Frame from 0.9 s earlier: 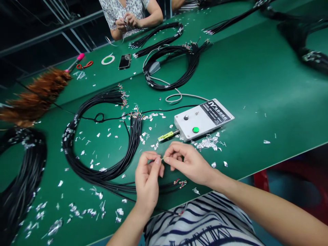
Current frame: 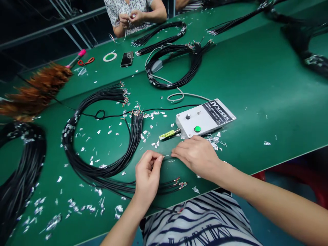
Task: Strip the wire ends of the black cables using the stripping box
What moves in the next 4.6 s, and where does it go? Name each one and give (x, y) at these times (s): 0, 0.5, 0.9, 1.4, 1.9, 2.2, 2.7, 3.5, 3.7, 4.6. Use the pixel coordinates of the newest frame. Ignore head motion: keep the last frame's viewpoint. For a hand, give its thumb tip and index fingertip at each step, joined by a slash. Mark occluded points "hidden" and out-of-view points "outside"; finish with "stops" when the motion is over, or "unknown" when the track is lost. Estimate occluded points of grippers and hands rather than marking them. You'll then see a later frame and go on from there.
black cable: (129, 182) (126, 180) (127, 176) (128, 172) (129, 173) (129, 172) (121, 175) hidden hidden hidden
black cable: hidden hidden (157, 184) (157, 184) (157, 184) (157, 184) (157, 184) (130, 184) (131, 183) (122, 181)
left hand: (161, 156)/(163, 162) (158, 147)/(156, 152) (158, 139)/(156, 144) (160, 138)/(157, 143) (160, 137)/(157, 142) (160, 138)/(157, 142) (152, 141)/(148, 141) (166, 179)/(171, 182) (167, 179)/(169, 187) (160, 160)/(161, 164)
right hand: (170, 152)/(173, 154) (172, 134)/(170, 135) (172, 130)/(173, 135) (172, 130)/(173, 136) (172, 134)/(171, 132) (206, 133)/(201, 134) (201, 146)/(195, 146) (188, 194)/(185, 198) (187, 191)/(185, 190) (160, 158)/(163, 161)

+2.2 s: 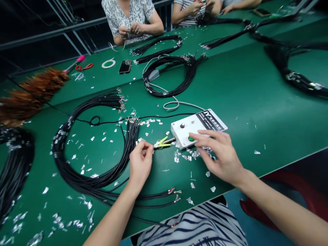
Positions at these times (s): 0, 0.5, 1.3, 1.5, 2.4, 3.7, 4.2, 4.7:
black cable: (122, 183) (113, 187) hidden hidden hidden hidden hidden hidden
black cable: (153, 195) (153, 195) (122, 195) (124, 195) (114, 194) (122, 197) (120, 194) (118, 187)
left hand: (155, 146)/(152, 151) (147, 150)/(143, 149) (161, 189)/(165, 193) (161, 190)/(163, 198) (154, 170)/(155, 174) (156, 171)/(161, 172) (155, 166)/(159, 171) (153, 147)/(151, 151)
right hand: (199, 143)/(195, 144) (195, 156)/(189, 156) (183, 206)/(179, 211) (181, 203)/(179, 202) (154, 169)/(157, 171) (159, 168)/(160, 171) (158, 165)/(164, 169) (165, 139)/(166, 143)

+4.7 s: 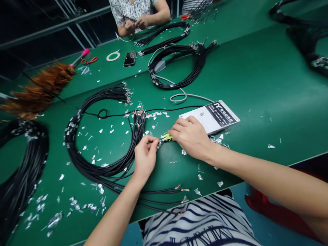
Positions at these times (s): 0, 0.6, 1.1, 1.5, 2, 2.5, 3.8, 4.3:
black cable: (127, 176) (129, 172) (129, 172) (123, 175) (124, 177) (126, 178) (131, 170) (121, 177)
left hand: (160, 140)/(158, 143) (161, 138)/(160, 141) (161, 138)/(160, 141) (155, 141)/(153, 144) (159, 144)/(156, 146) (159, 142)/(157, 145) (161, 139)/(160, 141) (149, 140)/(147, 140)
right hand: (172, 132)/(173, 136) (172, 132)/(173, 136) (211, 138)/(207, 142) (208, 136)/(205, 141) (189, 139)/(184, 137) (172, 133)/(173, 137) (214, 139)/(209, 145) (208, 140)/(205, 144)

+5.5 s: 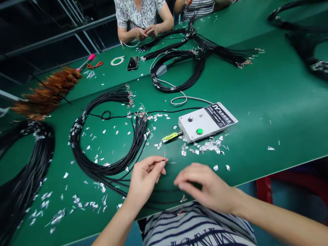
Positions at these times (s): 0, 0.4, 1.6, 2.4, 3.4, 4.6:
left hand: (166, 162)/(167, 162) (167, 162)/(169, 162) (164, 159)/(162, 164) (166, 160)/(165, 154) (161, 157)/(160, 162) (162, 157)/(160, 162)
right hand: (179, 184)/(175, 187) (172, 160)/(164, 154) (163, 161)/(162, 157) (158, 158)/(159, 162) (160, 162)/(162, 159) (169, 163)/(169, 160)

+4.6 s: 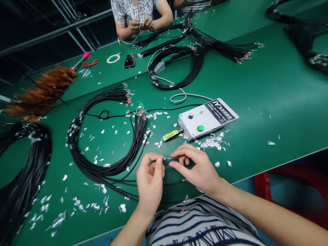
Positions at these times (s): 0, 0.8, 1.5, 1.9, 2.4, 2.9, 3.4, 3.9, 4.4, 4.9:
black cable: (129, 180) (129, 180) (131, 178) (132, 176) (131, 176) (128, 174) (131, 170) (132, 167) (125, 175) (126, 159)
black cable: (170, 184) (170, 184) (170, 184) (170, 184) (170, 184) (170, 184) (170, 184) (170, 184) (170, 184) (160, 188)
left hand: (164, 155)/(162, 161) (169, 159)/(167, 160) (167, 153)/(165, 158) (166, 157)/(172, 161) (164, 152)/(167, 157) (160, 140)/(159, 144) (161, 138)/(161, 142) (161, 137)/(161, 141) (155, 141)/(155, 145) (130, 128)/(128, 120)
right hand: (171, 162)/(171, 159) (163, 161)/(165, 164) (171, 157)/(169, 149) (168, 154)/(174, 158) (169, 151)/(174, 155) (176, 132)/(172, 133) (175, 130)/(177, 136) (199, 125)/(193, 124) (211, 134)/(206, 140) (191, 182)/(189, 185)

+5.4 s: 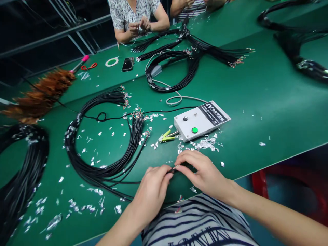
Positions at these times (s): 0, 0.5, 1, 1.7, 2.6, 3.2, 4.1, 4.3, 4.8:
black cable: (132, 182) (130, 184) (130, 184) (129, 186) (128, 186) (122, 186) (124, 179) (126, 178) (121, 180)
left hand: (171, 173)/(174, 180) (167, 165)/(169, 173) (168, 166)/(171, 174) (166, 161)/(165, 160) (166, 158)/(163, 161) (156, 146)/(155, 149) (157, 140)/(157, 143) (157, 140)/(156, 143) (150, 142)/(150, 144)
right hand: (177, 165)/(176, 167) (178, 170)/(168, 160) (170, 163)/(169, 160) (167, 161)/(169, 166) (171, 157)/(169, 155) (169, 137)/(167, 133) (170, 136)/(168, 135) (194, 129)/(188, 127) (203, 137)/(199, 141)

